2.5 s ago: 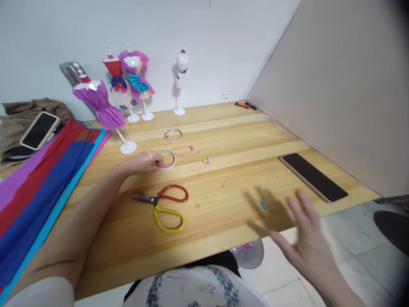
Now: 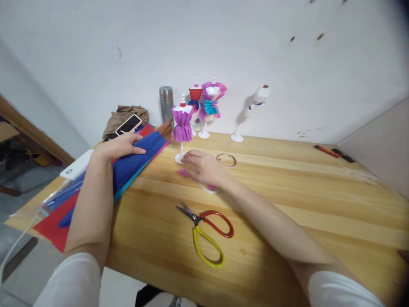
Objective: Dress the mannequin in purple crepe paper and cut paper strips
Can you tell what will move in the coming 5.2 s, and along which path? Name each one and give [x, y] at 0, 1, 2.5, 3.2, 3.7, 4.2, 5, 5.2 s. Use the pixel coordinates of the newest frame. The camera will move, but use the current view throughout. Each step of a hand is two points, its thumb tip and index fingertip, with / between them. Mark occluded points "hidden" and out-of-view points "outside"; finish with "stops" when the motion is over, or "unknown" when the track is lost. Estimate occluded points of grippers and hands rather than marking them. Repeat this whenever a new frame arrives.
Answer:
mannequin in purple crepe dress: [183, 126] [186, 127] [205, 125] stops
brown crepe paper sheet: [164, 130] [164, 130] [138, 176] [158, 166] [142, 154] [192, 154] [248, 150] [219, 160]
dark blue crepe paper sheet: [125, 169] [105, 179] [95, 211] [146, 181] stops
left hand: [144, 151]/[146, 149] [141, 145]/[137, 146] [162, 156]/[164, 158] [162, 156]/[162, 156] [147, 141]/[145, 140] [170, 158]/[163, 154] [204, 173]/[210, 169] [202, 170]/[210, 161]
right hand: [184, 169]/[179, 165] [180, 155]/[179, 159] [198, 155]/[197, 157] [211, 158]/[209, 162] [209, 159]/[208, 163] [196, 182]/[189, 161] [250, 141]/[256, 135] [231, 150]/[236, 152]

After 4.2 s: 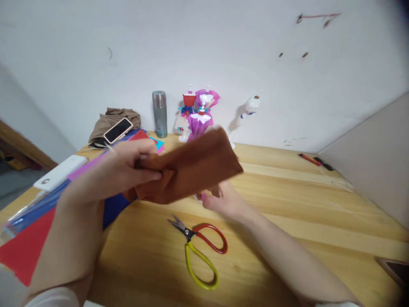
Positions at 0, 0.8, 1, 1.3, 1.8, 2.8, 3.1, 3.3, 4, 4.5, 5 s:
brown crepe paper sheet: [185, 171] [243, 167] [212, 176] [204, 175] [184, 191] [202, 189] [201, 190] [201, 192] [190, 203] stops
left hand: [161, 172]/[154, 166] [198, 187]/[204, 182] [196, 185]/[204, 174] [198, 179]/[201, 177] [171, 181]/[168, 184] [170, 182]/[167, 181] [167, 182]/[162, 181] [167, 183]/[165, 181] [166, 185]/[167, 185] [172, 166]/[168, 166] [197, 139]/[198, 129]
right hand: [190, 199]/[182, 173] [246, 157]/[251, 151] [226, 165]/[231, 165] [225, 169]/[228, 168] [216, 175]/[214, 176] [226, 185]/[230, 189] [228, 186]/[228, 191] [224, 187]/[225, 191] [216, 204]/[218, 202] [210, 159]/[208, 154] [195, 141]/[199, 128]

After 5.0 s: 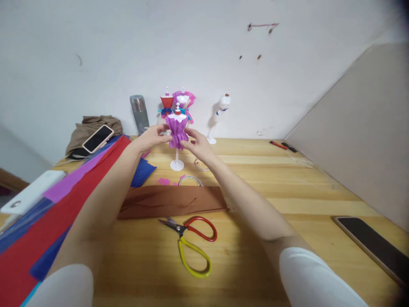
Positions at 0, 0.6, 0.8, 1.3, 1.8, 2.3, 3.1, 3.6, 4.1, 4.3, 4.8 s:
mannequin in purple crepe dress: [178, 131] [175, 133] [170, 133] [168, 136] [169, 137] [169, 137] [170, 139] [170, 138] [165, 134] [168, 135] [173, 137]
left hand: [177, 139]/[178, 129] [182, 130]/[179, 128] [174, 126]/[171, 129] [172, 129]/[170, 133] [175, 131]/[170, 135] [175, 131]/[171, 135] [177, 133]/[173, 137] [175, 132]/[172, 136] [171, 128]/[168, 132] [175, 128]/[171, 133] [179, 129]/[174, 137]
right hand: [177, 142]/[179, 128] [185, 142]/[188, 140] [180, 155]/[185, 140] [186, 151]/[182, 148] [185, 151]/[184, 152] [183, 151]/[186, 154] [180, 147]/[185, 155] [181, 146]/[186, 155] [172, 156]/[176, 158] [169, 157]/[175, 157] [168, 158]/[174, 162]

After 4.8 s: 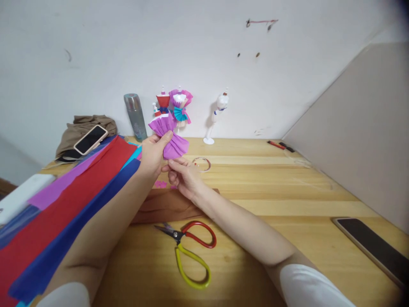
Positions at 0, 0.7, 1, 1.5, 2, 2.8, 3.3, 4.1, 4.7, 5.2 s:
mannequin in purple crepe dress: [169, 138] [162, 133] [161, 136] [164, 138] [162, 138] [212, 131] [212, 131] [205, 133] [199, 135] [203, 132]
left hand: [175, 130]/[170, 138] [168, 128]/[165, 129] [167, 133]/[165, 132] [169, 135]/[164, 128] [145, 114]/[162, 126] [188, 141]/[180, 153] [182, 142]/[180, 149] [184, 138]/[176, 148] [184, 143]/[180, 143] [186, 145]/[174, 145]
right hand: [163, 161]/[169, 164] [162, 186]/[171, 193] [184, 193]/[187, 193] [178, 150]/[177, 149] [158, 141]/[158, 133] [209, 134]/[204, 125] [213, 134]/[202, 113] [207, 134]/[199, 126] [196, 135]/[193, 131] [199, 129]/[198, 128]

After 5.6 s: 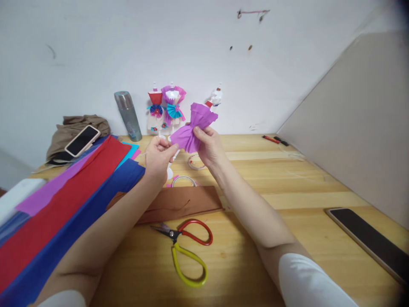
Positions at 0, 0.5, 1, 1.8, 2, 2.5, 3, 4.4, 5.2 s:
mannequin in purple crepe dress: [194, 130] [193, 130] [192, 131] [189, 134] [189, 134] [181, 133] [172, 133] [169, 138] [169, 138]
brown crepe paper sheet: [171, 205] [171, 205] [171, 205] [171, 205] [171, 205] [171, 205] [171, 205] [171, 205] [180, 198]
left hand: [179, 144]/[166, 145] [179, 145]/[170, 143] [172, 145]/[169, 144] [174, 153]/[171, 157] [164, 145]/[159, 156] [162, 134]/[164, 133] [166, 135]/[168, 134] [152, 178]/[139, 179] [170, 198]/[166, 191]
right hand: [191, 127]/[190, 126] [189, 128]/[190, 126] [189, 129]/[189, 127] [185, 131]/[185, 131] [185, 131]/[185, 130] [176, 133]/[177, 128] [174, 130]/[169, 131] [207, 192]/[205, 193] [206, 194]/[205, 188]

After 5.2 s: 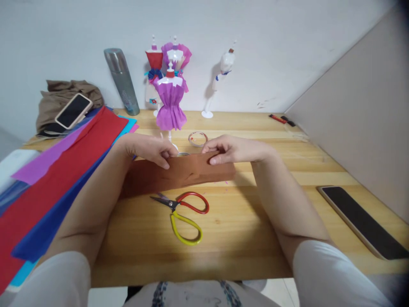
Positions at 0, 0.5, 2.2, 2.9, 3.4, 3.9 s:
brown crepe paper sheet: [179, 172] [180, 186] [186, 184] [91, 147] [113, 158] [113, 158]
left hand: [169, 171]/[165, 165] [178, 176]/[179, 174] [155, 182]/[166, 180] [83, 148]/[82, 144] [99, 143]/[82, 147] [88, 146]/[76, 143]
right hand: [206, 168]/[205, 163] [206, 180]/[199, 178] [206, 176]/[206, 180] [194, 185]/[186, 184] [195, 185]/[189, 184] [195, 184]/[190, 184]

